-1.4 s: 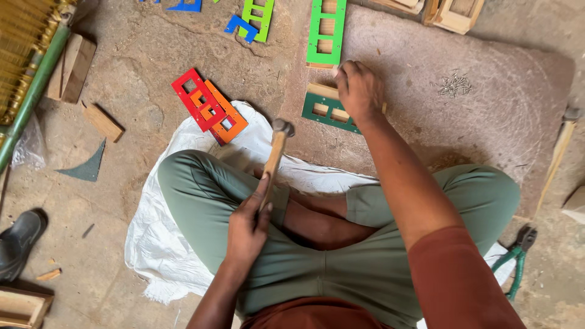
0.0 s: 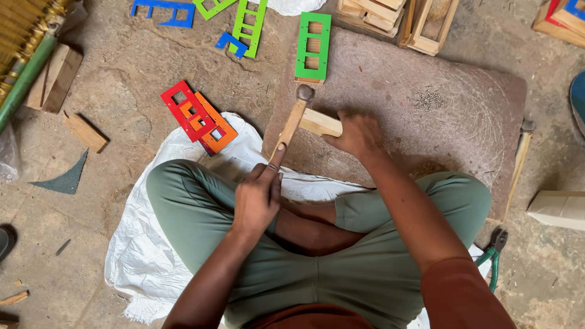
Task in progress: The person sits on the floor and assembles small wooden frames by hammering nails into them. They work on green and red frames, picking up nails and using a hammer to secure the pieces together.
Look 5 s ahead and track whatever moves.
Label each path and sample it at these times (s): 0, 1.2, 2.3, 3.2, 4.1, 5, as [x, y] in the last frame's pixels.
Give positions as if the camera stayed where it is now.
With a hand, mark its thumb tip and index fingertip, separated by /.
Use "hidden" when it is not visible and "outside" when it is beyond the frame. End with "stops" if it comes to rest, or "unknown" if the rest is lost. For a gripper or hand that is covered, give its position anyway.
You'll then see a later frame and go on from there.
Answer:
wooden-handled hammer: [291, 126] [357, 143] [194, 151] [189, 159] [183, 163] [180, 162]
wooden box with dark green plate: [322, 123] [340, 117] [325, 28] stops
red three-window plate: [187, 111] [187, 111] [187, 111] [187, 111] [204, 120] [398, 104]
orange three-window plate: [211, 125] [211, 125] [211, 125] [211, 125] [225, 115] [221, 119]
left hand: [276, 180]/[279, 149] [332, 185]/[344, 155] [212, 187]/[190, 166] [211, 187]/[186, 169] [203, 188]/[177, 168] [197, 188]/[171, 166]
right hand: [323, 140]/[342, 120] [362, 143]/[372, 123] [320, 63]/[352, 29] [216, 139]/[219, 104] [227, 147]/[217, 139] [431, 110]/[434, 107]

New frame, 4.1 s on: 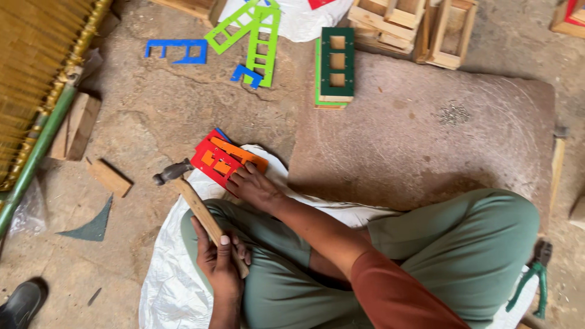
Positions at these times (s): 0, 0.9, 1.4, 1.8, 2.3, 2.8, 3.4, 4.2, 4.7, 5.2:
wooden-handled hammer: [201, 212] [203, 207] [192, 209] [198, 201] [200, 216] [200, 216] [284, 157] [294, 159] [282, 158] [291, 158]
red three-window plate: [217, 164] [414, 134] [416, 134] [416, 134] [416, 134] [410, 137] [424, 135] [379, 149] [357, 147] [359, 151]
open wooden box frame: [453, 32] [453, 32] [452, 38] [423, 98] [360, 152] [357, 142] [357, 142] [357, 142] [357, 142] [360, 150]
left hand: [224, 238]/[194, 217] [215, 236]/[186, 215] [205, 233]/[180, 210] [206, 235]/[179, 212] [203, 233]/[177, 211] [208, 231]/[180, 210] [287, 176]/[281, 162] [293, 187]/[295, 166] [295, 183]/[295, 166] [296, 185]/[275, 152]
right hand: [240, 189]/[230, 181] [442, 135]/[444, 132] [411, 82]/[441, 56] [432, 123]/[435, 120] [388, 148]/[382, 154] [373, 143]/[374, 115] [409, 155]/[422, 126] [379, 163]/[372, 159] [347, 133]/[335, 122] [355, 179]/[367, 131]

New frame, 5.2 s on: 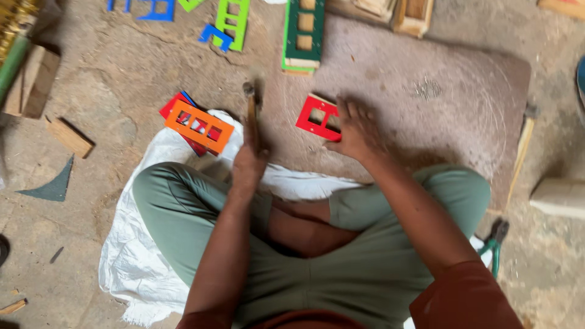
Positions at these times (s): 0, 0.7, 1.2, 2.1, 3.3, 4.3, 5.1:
red three-window plate: [324, 119] [345, 121] [344, 130] [341, 121] [342, 118] [335, 118] [336, 118]
open wooden box frame: [324, 117] [347, 124] [346, 132] [342, 123] [343, 121] [335, 120] [336, 119]
left hand: [266, 151]/[243, 116] [301, 119]/[312, 89] [304, 140]/[305, 108] [300, 133]/[307, 100] [302, 133]/[305, 86] [299, 127]/[302, 90] [300, 132]/[301, 94]
right hand: [327, 148]/[343, 96] [364, 150]/[379, 107] [369, 145]/[372, 110] [362, 143]/[370, 114] [369, 147]/[377, 100] [361, 143]/[366, 109] [362, 141]/[367, 112]

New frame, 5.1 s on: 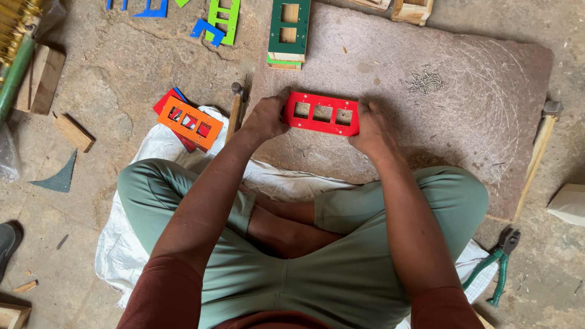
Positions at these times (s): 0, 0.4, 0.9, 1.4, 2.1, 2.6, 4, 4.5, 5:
left hand: [287, 128]/[289, 87] [289, 131]/[288, 78] [270, 174]/[265, 141] [292, 151]/[268, 116] [297, 150]/[278, 109] [296, 152]/[279, 107] [291, 151]/[276, 104] [283, 147]/[264, 104] [255, 153]/[257, 142]
right hand: [352, 138]/[358, 107] [351, 145]/[362, 92] [371, 140]/[381, 112] [367, 132]/[370, 125] [363, 130]/[366, 120] [362, 128]/[367, 119] [363, 125]/[369, 114] [358, 124]/[371, 109] [292, 159]/[292, 151]

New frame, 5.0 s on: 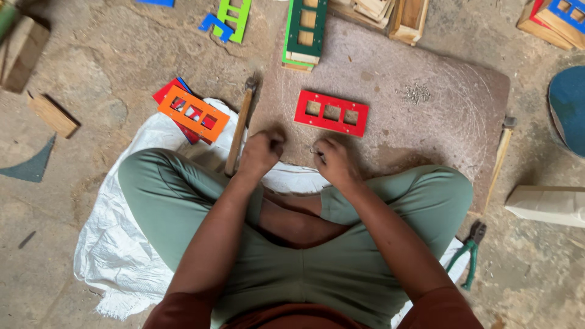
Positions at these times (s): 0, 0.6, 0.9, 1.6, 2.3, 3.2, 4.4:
left hand: [279, 148]/[281, 137] [282, 144]/[283, 133] [305, 151]/[305, 114] [324, 133]/[337, 95] [324, 134]/[339, 96] [324, 132]/[339, 95] [261, 196]/[253, 170]
right hand: [315, 154]/[316, 147] [309, 154]/[315, 154] [364, 161]/[365, 158] [411, 114]/[414, 111] [408, 113]/[410, 109] [367, 135]/[361, 119] [381, 127]/[382, 122]

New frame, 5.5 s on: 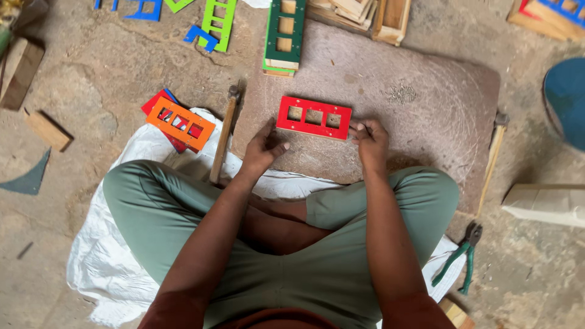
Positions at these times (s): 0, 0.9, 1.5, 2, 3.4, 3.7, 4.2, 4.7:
wooden-handled hammer: [224, 133] [224, 133] [224, 133] [236, 125] [232, 131] [232, 131] [235, 121] [233, 133]
left hand: [287, 145]/[271, 119] [294, 148]/[279, 111] [288, 143]/[248, 106] [245, 150]/[224, 128] [267, 160]/[260, 137] [268, 161]/[261, 136] [247, 151]/[234, 129] [284, 143]/[272, 105]
right hand: [359, 124]/[356, 124] [362, 129]/[359, 129] [357, 127]/[357, 124] [317, 108]/[318, 105] [307, 104]/[307, 100] stops

